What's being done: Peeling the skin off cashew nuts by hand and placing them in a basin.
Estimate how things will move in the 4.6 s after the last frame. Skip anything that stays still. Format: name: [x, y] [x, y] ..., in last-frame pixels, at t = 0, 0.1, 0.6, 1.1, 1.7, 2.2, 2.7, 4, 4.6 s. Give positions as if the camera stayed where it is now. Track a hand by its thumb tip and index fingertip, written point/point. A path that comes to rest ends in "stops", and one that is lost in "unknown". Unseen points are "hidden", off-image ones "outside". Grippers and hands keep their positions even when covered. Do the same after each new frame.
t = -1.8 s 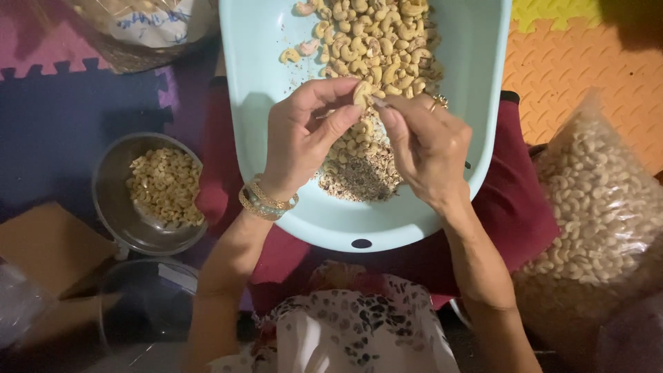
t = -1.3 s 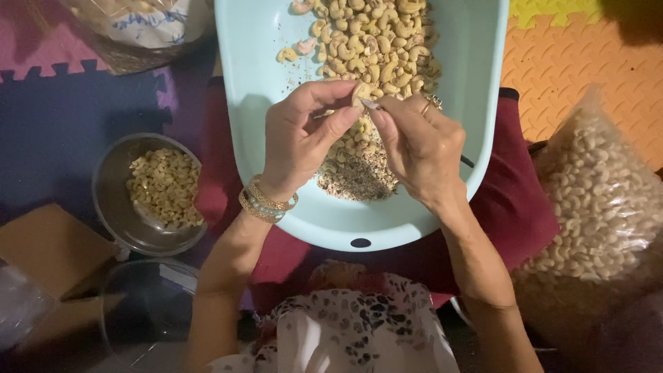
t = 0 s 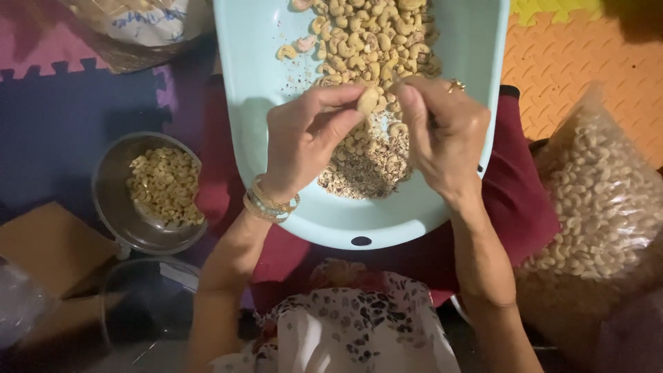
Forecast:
small peeling knife with black handle: [433, 126] [438, 123] [420, 126] [429, 124] [419, 128] [426, 129] [415, 130] [504, 89] [501, 69]
pale cashew nut: [368, 100] [362, 97] [361, 96] [364, 99] [363, 102] [361, 94] [361, 92] [177, 55] hidden
left hand: [363, 114]/[363, 89] [357, 111]/[360, 75] [351, 112]/[360, 78] [353, 117]/[362, 84] [346, 111]/[361, 87] [358, 109]/[359, 87] [356, 106]/[349, 89] [188, 72]/[166, 55] [208, 127]/[205, 118]
right hand: [405, 86]/[389, 93] [408, 87]/[396, 89] [383, 104]/[380, 95] [394, 95]/[388, 95] [377, 107]/[376, 100] [398, 103]/[383, 99] [386, 108]/[370, 106] [481, 66]/[473, 47] [465, 61]/[450, 38]

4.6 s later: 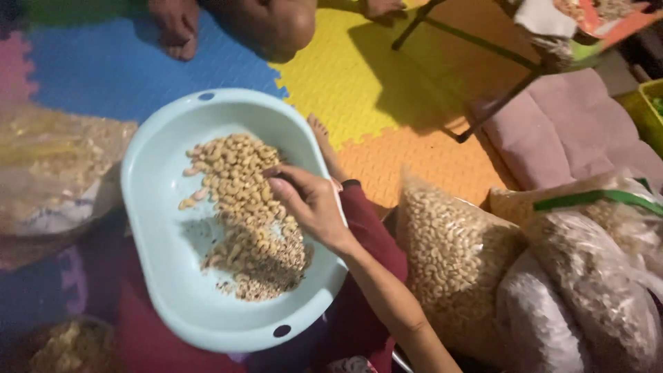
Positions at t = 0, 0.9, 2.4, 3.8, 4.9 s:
small peeling knife with black handle: [302, 180] [303, 195] [280, 204] [279, 236] [286, 233]
cashew nut with skin patches: hidden hidden [229, 196] [226, 222] [228, 222]
left hand: [111, 314]/[106, 306] [206, 181]/[208, 163] [224, 205]/[225, 190] [222, 237]/[222, 220] [224, 234]/[222, 223]
right hand: [276, 185]/[265, 175] [297, 180]/[285, 167] [243, 214]/[243, 195] [247, 235]/[239, 229] [252, 227]/[245, 226]

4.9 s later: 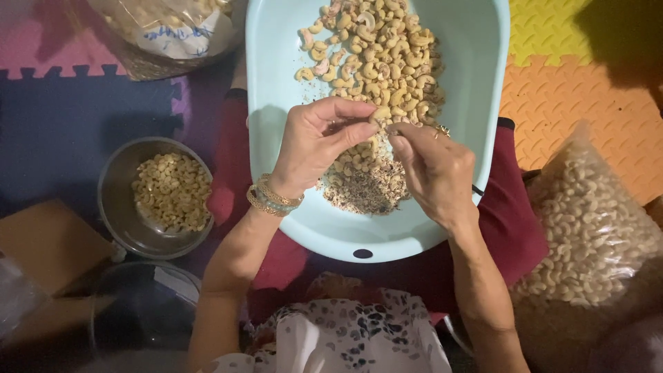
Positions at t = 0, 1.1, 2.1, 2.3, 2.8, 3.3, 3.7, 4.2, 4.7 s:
left hand: [370, 128]/[373, 115] [372, 124]/[374, 110] [363, 123]/[373, 100] [369, 127]/[378, 105] [373, 131]/[379, 111] [373, 132]/[379, 110] [377, 133]/[378, 111] stops
right hand: [398, 135]/[389, 128] [396, 128]/[388, 124] [396, 137]/[384, 129] [395, 137]/[384, 134] [399, 133]/[389, 131] [396, 136]/[384, 137] [398, 134]/[393, 129] [404, 127]/[391, 125] [396, 141]/[385, 141]

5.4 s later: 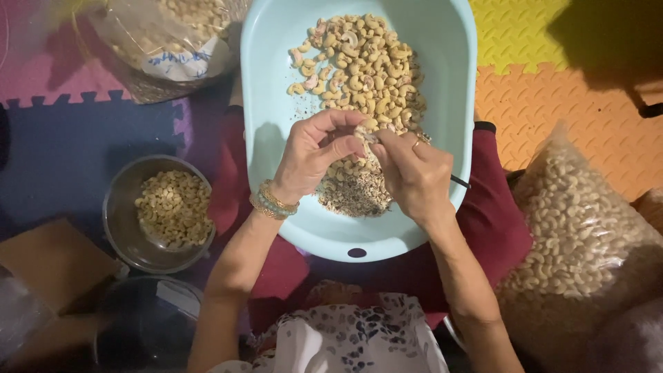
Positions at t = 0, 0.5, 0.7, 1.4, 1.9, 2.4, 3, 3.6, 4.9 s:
small peeling knife with black handle: [415, 161] [412, 168] [410, 163] [409, 158] [411, 163] [404, 154] [420, 149] [413, 175] [413, 177]
cashew nut with skin patches: [365, 131] [366, 130] [355, 134] [342, 133] [357, 133] [363, 132] [373, 135] [369, 143] [371, 144]
left hand: [356, 141]/[363, 122] [360, 138]/[365, 119] [353, 139]/[355, 121] [335, 143]/[342, 123] [346, 150]/[354, 123] [358, 137]/[364, 123] [360, 146]/[369, 127] [358, 154]/[366, 132] [364, 161]/[367, 139]
right hand: [379, 143]/[374, 136] [382, 146]/[367, 145] [379, 152]/[372, 145] [372, 142]/[381, 133] [373, 146]/[373, 123] [374, 143]/[373, 130] [381, 137]/[385, 122] [385, 160]/[376, 153] [386, 162]/[378, 157]

